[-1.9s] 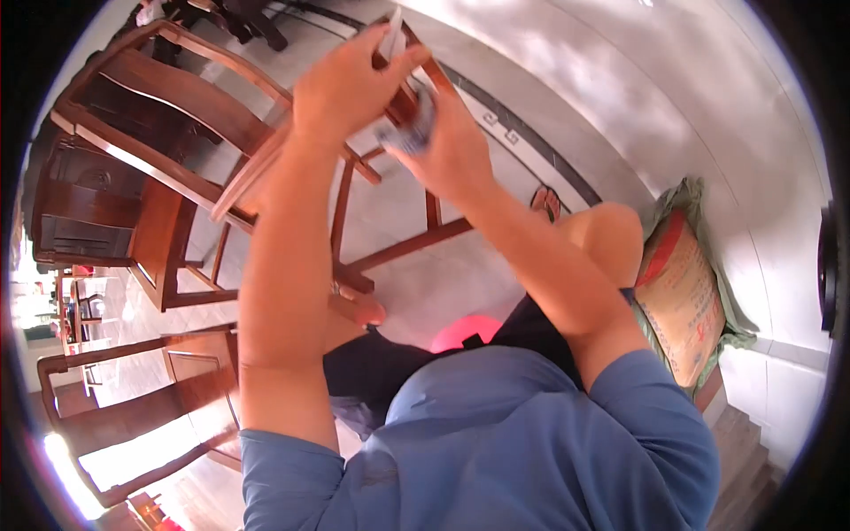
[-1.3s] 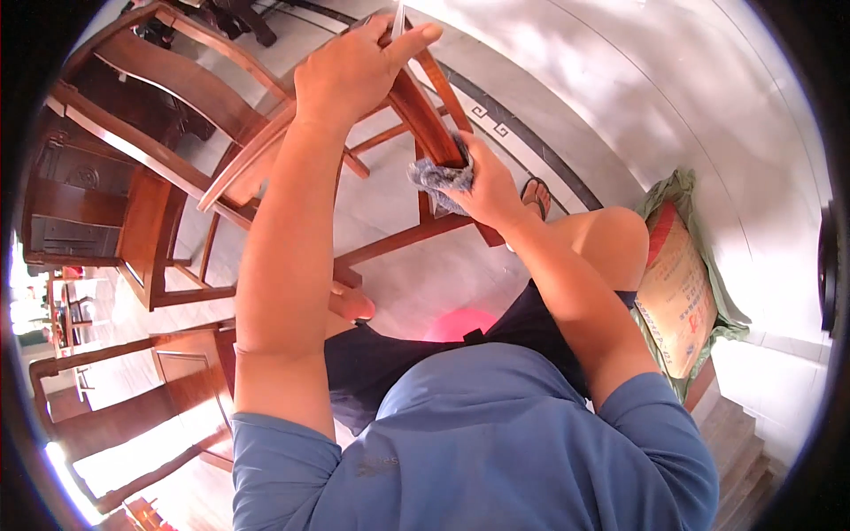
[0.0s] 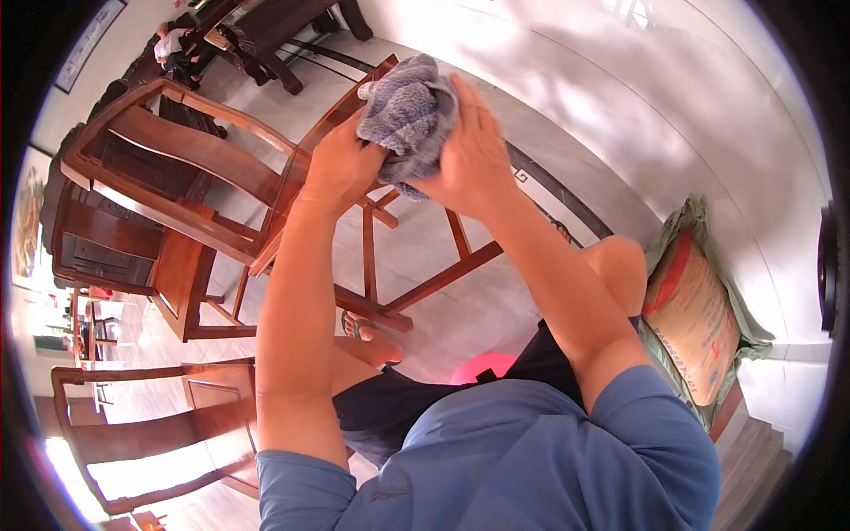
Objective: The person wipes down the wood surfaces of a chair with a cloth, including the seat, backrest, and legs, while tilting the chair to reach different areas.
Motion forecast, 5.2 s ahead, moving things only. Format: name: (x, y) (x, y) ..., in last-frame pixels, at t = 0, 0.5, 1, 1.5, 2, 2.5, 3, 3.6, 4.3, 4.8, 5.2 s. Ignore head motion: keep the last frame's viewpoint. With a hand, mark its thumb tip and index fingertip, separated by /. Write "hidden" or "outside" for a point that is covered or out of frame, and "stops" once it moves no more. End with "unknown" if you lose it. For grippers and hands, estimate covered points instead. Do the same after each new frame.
red-brown wooden chair: (295, 186) (289, 189) (297, 184) (295, 183) (296, 186) (327, 190) (328, 198) (326, 198) (329, 198) (339, 195) (329, 194)
gray-blue cleaning cloth: (406, 119) (466, 114) (428, 126) (432, 109) (431, 117) (425, 119) (429, 115) (435, 104) (430, 115) (447, 106) (422, 119)
left hand: (391, 127)/(386, 109) (385, 112)/(383, 93) (390, 100)/(397, 90) (388, 100)/(395, 91) (395, 104)/(393, 95) (369, 98)/(383, 95) (362, 105)/(363, 103) (359, 103)/(360, 101) (364, 103)/(366, 101) (378, 101)/(370, 99) (363, 100)/(361, 101)
right hand: (412, 164)/(449, 89) (457, 119)/(455, 113) (391, 160)/(423, 138) (389, 146)/(411, 102) (394, 149)/(414, 124) (390, 161)/(413, 131) (390, 151)/(423, 126) (382, 144)/(417, 120) (410, 150)/(421, 131) (398, 137)/(434, 114) (405, 144)/(422, 125)

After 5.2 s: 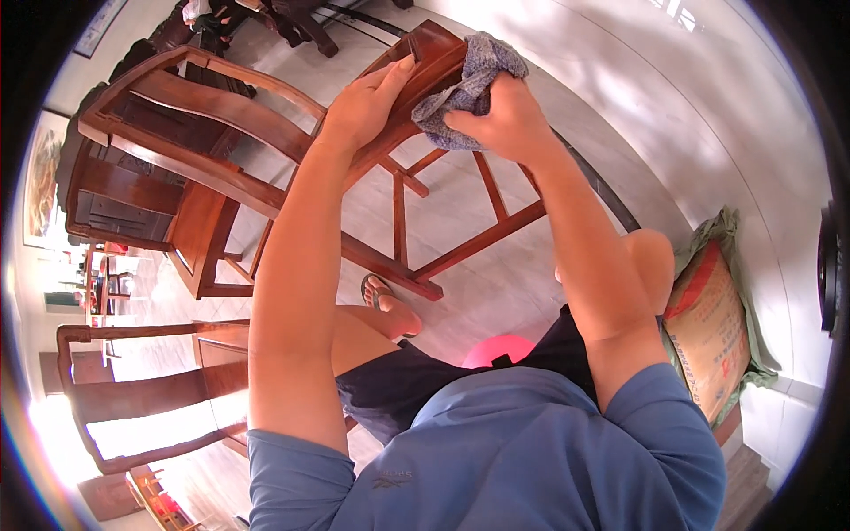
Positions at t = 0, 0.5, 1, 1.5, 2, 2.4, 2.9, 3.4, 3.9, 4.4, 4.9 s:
red-brown wooden chair: (361, 157) (368, 155) (369, 156) (377, 157) (373, 151) (377, 150) (370, 154) (383, 143) (355, 156) (380, 151) (346, 161)
gray-blue cleaning cloth: (467, 88) (494, 81) (530, 105) (486, 85) (579, 110) (481, 164) (424, 221) (367, 238) (457, 171) (356, 256) (451, 176)
left hand: (405, 63)/(401, 64) (418, 62)/(410, 63) (421, 62)/(412, 62) (433, 62)/(431, 57) (426, 57)/(417, 57) (436, 61)/(421, 60) (427, 55)/(424, 53) (430, 55)/(423, 59) (408, 52)/(398, 71) (431, 59)/(427, 65) (409, 70)/(406, 68)
right hand: (447, 112)/(467, 94) (444, 115)/(479, 103) (486, 139)/(506, 104) (425, 130)/(472, 89) (565, 118)/(568, 91) (512, 144)/(482, 118) (434, 165)/(406, 162) (359, 194)/(345, 202) (452, 139)/(439, 121) (338, 227)/(331, 222) (434, 162)/(415, 147)

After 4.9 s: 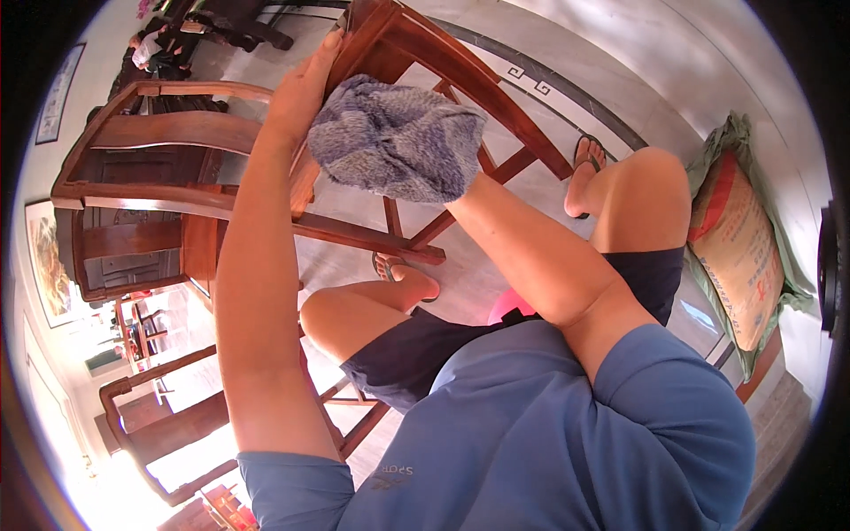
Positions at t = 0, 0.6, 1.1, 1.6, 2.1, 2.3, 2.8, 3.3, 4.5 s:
red-brown wooden chair: (303, 153) (312, 157) (324, 143) (311, 161) (317, 156) (312, 152) (322, 142) (325, 126) (327, 124)
gray-blue cleaning cloth: (396, 139) (407, 132) (343, 245) (398, 112) (406, 113) (396, 156) (357, 204) (376, 172) (378, 181)
left hand: (333, 45)/(338, 42) (330, 37)/(335, 37) (332, 35)/(338, 41) (322, 45)/(326, 33) (331, 31)/(337, 37) (324, 34)/(321, 47) (333, 33)/(328, 56) (335, 23)/(333, 41) (332, 17)/(335, 35)
right hand: (371, 131)/(349, 122) (398, 98)/(366, 92) (307, 263)/(301, 252) (357, 145)/(337, 126) (385, 116)/(370, 95) (366, 149)/(353, 132) (323, 201)/(305, 193) (351, 153)/(340, 140) (343, 162)/(329, 156)

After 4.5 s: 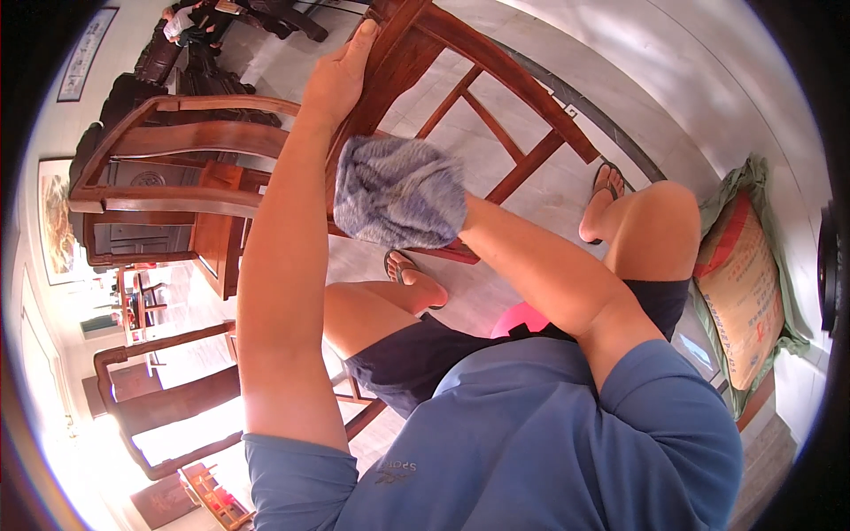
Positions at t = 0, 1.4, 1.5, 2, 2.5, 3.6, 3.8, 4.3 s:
red-brown wooden chair: (353, 127) (344, 147) (346, 145) (339, 144) (336, 135) (345, 134) (339, 139) (352, 128)
gray-blue cleaning cloth: (400, 190) (431, 100) (431, 101) (436, 138) (490, 147) (462, 76) (444, 83) (484, 93)
left hand: (369, 22)/(368, 39) (363, 27)/(365, 43) (357, 31)/(359, 44) (343, 43)/(351, 52) (335, 41)/(349, 50) (357, 42)/(357, 48) (354, 46)/(354, 51) (373, 40)/(375, 40)
right hand: (367, 168)/(353, 160) (393, 92)/(402, 69) (390, 88)/(400, 67) (399, 131)/(400, 107) (465, 108)/(460, 80) (464, 55)/(456, 32) (438, 52)/(442, 32) (502, 46)/(493, 26)

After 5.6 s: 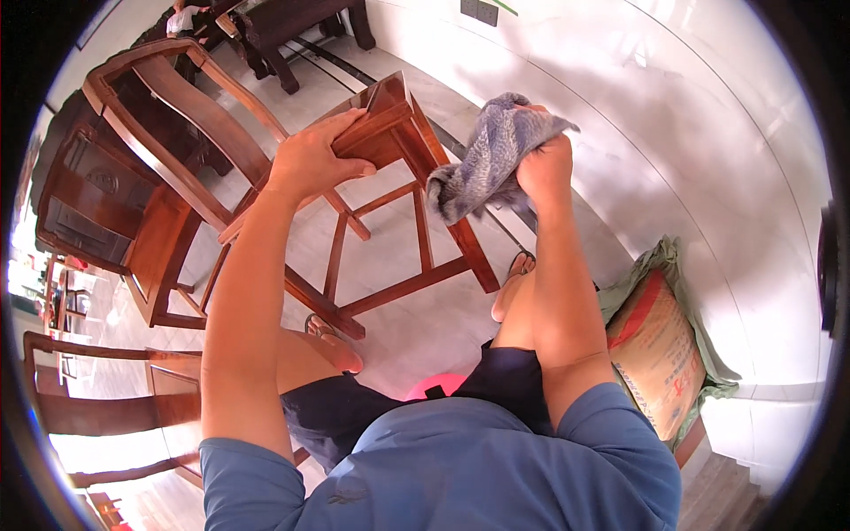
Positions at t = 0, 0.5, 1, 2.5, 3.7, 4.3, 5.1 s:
gray-blue cleaning cloth: (494, 157) (544, 142) (536, 143) (509, 154) (524, 167) (511, 186) (420, 162)
left hand: (372, 169)/(362, 112) (369, 159)/(356, 106) (366, 159)/(348, 106) (358, 164)/(347, 109) (365, 165)/(350, 110) (374, 168)/(367, 111) (336, 152)/(323, 108)
right hand: (507, 127)/(510, 116) (571, 128)/(547, 106) (551, 99)/(535, 82) (538, 135)/(532, 117) (582, 117)/(561, 108) (526, 140)/(504, 131) (406, 145)/(426, 125)

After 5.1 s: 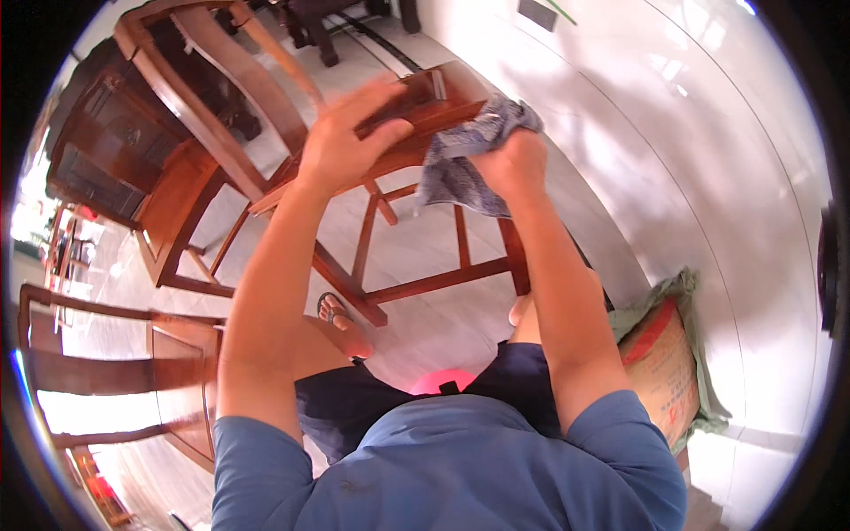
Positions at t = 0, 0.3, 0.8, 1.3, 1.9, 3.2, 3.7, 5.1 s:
red-brown wooden chair: (372, 153) (343, 153) (340, 170) (340, 168) (352, 171) (356, 172) (357, 172) (357, 165)
gray-blue cleaning cloth: (470, 157) (477, 155) (471, 171) (470, 165) (473, 170) (456, 208) (476, 196) (473, 183)
left hand: (386, 133)/(380, 83) (268, 152)/(250, 152) (261, 175)/(263, 183) (257, 173)/(253, 181) (246, 174)/(247, 180) (251, 168)/(252, 174) stops
right hand: (459, 136)/(480, 120) (472, 139)/(489, 124) (462, 141)/(478, 124) (463, 144)/(472, 126) (457, 149)/(462, 120) (448, 190)/(440, 166) (471, 167)/(472, 153) (472, 150)/(467, 133)

